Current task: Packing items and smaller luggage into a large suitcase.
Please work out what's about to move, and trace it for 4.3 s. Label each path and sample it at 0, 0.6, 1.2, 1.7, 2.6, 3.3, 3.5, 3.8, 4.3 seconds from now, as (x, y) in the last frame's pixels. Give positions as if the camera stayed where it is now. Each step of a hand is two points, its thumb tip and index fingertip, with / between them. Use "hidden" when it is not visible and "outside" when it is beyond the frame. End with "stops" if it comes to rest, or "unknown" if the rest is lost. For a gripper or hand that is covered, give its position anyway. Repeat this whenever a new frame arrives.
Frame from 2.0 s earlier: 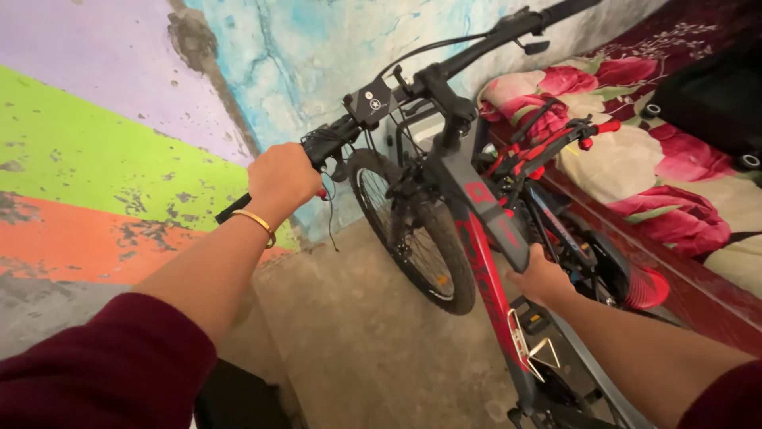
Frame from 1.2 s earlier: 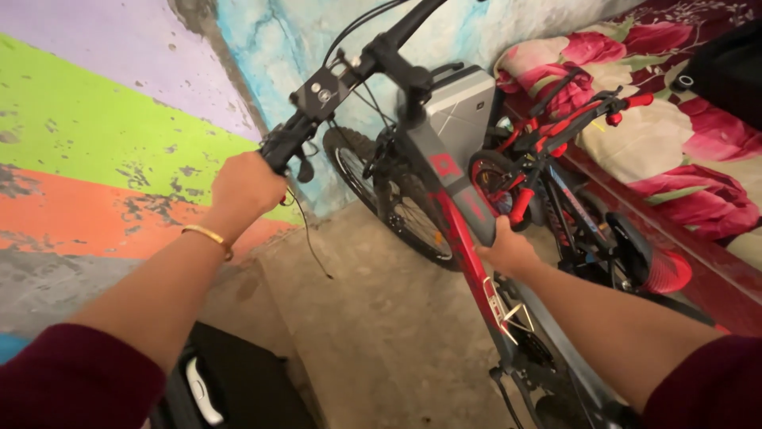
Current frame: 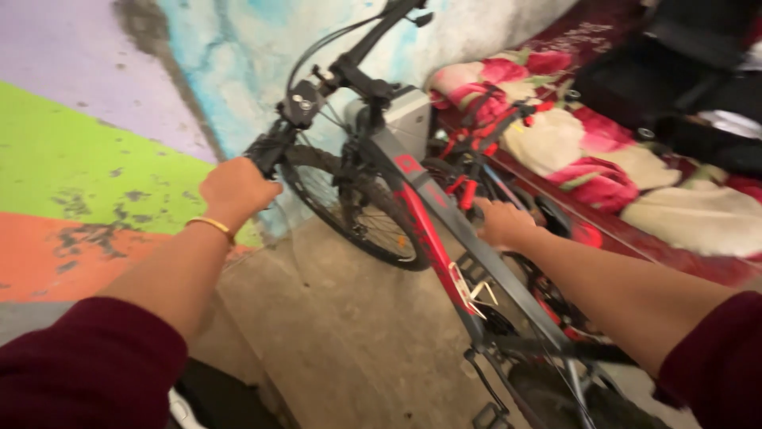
red and grey mountain bike: (446, 238) (462, 240) (650, 330) hidden hidden hidden hidden hidden hidden
left hand: (277, 189)/(251, 179) (423, 95)/(364, 33) outside outside unknown
right hand: (479, 233)/(476, 198) (656, 190)/(651, 176) outside unknown

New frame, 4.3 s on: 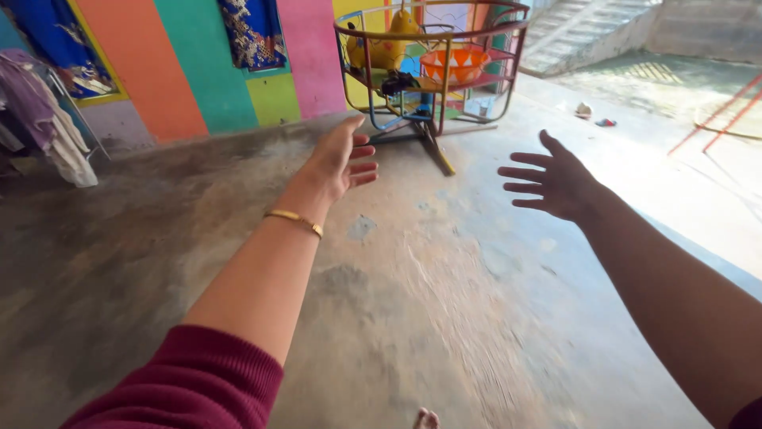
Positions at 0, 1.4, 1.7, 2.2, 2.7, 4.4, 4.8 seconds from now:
yellow inflatable deer toy: (383, 48) (383, 48) (383, 48) (390, 78) (391, 87) outside (525, 107)
left hand: (360, 119)/(367, 139) (374, 6)/(381, 24) outside/(380, 15) (383, 17)/(386, 30) (388, 46)/(390, 59) outside (607, 51)/(606, 48)
right hand: (542, 135)/(508, 159) (444, 3)/(437, 25) (448, 0)/(444, 18) (450, 32)/(453, 48) (450, 52)/(446, 61) outside (640, 147)/(622, 136)

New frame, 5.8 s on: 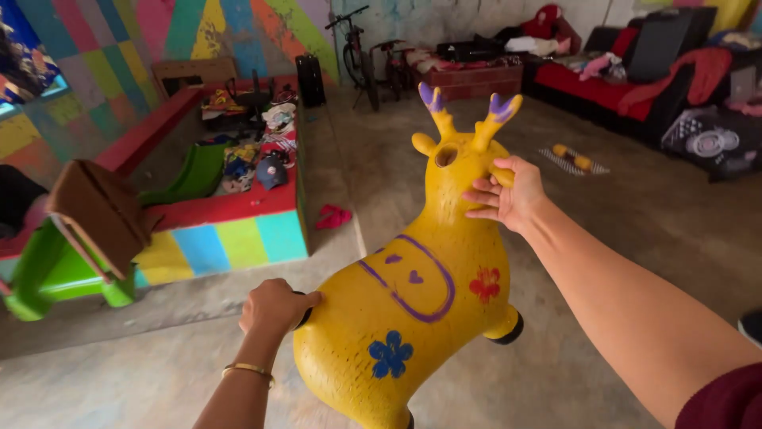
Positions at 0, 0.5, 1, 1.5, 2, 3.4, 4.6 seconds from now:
yellow inflatable deer toy: (417, 292) (443, 110) (438, 124) (421, 90) (397, 54) outside outside
left hand: (321, 296)/(292, 302) (371, 257)/(350, 262) (400, 164)/(378, 172) (390, 71)/(382, 88) (387, 58)/(385, 70) (362, 20)/(361, 27) (349, 17)/(347, 22)
right hand: (500, 158)/(494, 175) (483, 95)/(475, 112) (471, 81)/(461, 98) (448, 75)/(444, 88) (432, 72)/(430, 82) (389, 31)/(389, 41) (365, 28)/(370, 40)

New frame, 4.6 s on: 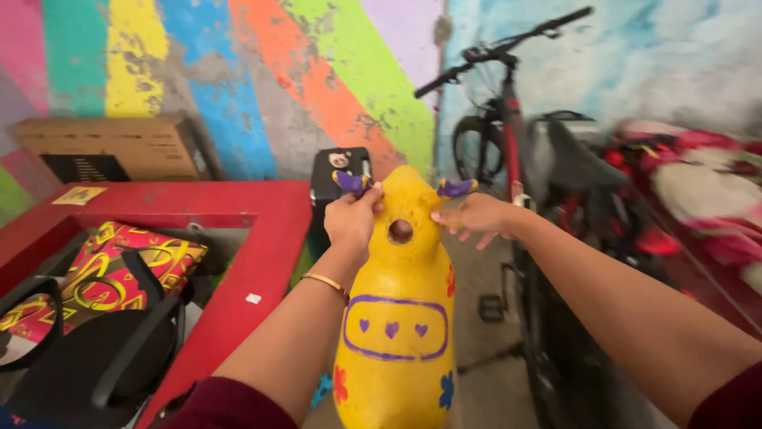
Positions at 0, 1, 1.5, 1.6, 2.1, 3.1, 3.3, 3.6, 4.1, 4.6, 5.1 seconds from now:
yellow inflatable deer toy: (396, 310) (392, 87) (390, 117) (389, 124) (373, 152) (330, 150) (330, 150) (330, 150) hidden hidden hidden
left hand: (379, 187)/(375, 194) (326, 116)/(322, 123) (339, 143)/(337, 151) (341, 149)/(338, 157) (338, 165)/(334, 171) (268, 248)/(264, 254) (229, 317)/(228, 321) outside outside outside unknown
right hand: (435, 212)/(448, 223) (367, 137)/(366, 148) (375, 165)/(372, 176) (377, 171)/(374, 182) (370, 188)/(370, 199) (326, 222)/(328, 227) (253, 258)/(255, 262) (152, 372)/(152, 376) outside unknown

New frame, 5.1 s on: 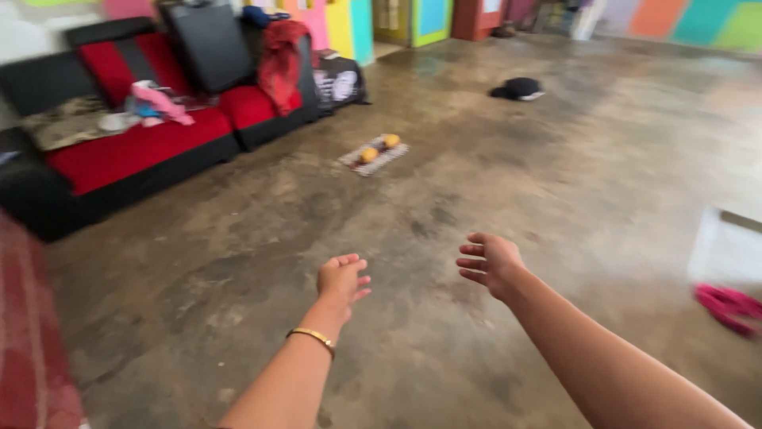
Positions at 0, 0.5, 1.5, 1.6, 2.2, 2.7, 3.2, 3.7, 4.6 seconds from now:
large dark grey hard-shell suitcase: (211, 45) (211, 45) (211, 45) (211, 45) (211, 45) (211, 45) (201, 146) (196, 137) (194, 124)
left hand: (366, 269)/(357, 264) (273, 224)/(272, 232) (177, 165)/(177, 169) (172, 154)/(173, 158) (150, 122)/(154, 128) (148, 121)/(148, 127) (157, 126)/(151, 128) (166, 131)/(152, 121) (165, 114)/(159, 114)
right hand: (472, 241)/(468, 244) (342, 200)/(340, 205) (242, 142)/(240, 147) (234, 137)/(232, 142) (194, 107)/(191, 110) (175, 101)/(172, 100) (178, 125)/(177, 120) (175, 120)/(178, 120) (174, 110)/(175, 109)

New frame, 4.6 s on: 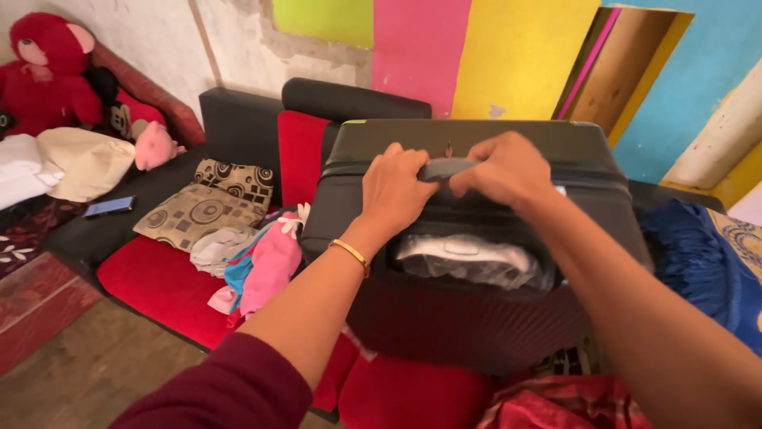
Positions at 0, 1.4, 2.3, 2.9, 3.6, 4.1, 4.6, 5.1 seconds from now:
large dark grey hard-shell suitcase: (470, 244) outside outside outside outside outside outside outside
left hand: (437, 180)/(424, 172) outside outside outside outside outside outside outside
right hand: (459, 186)/(470, 181) outside outside outside/(209, 416) outside outside outside outside

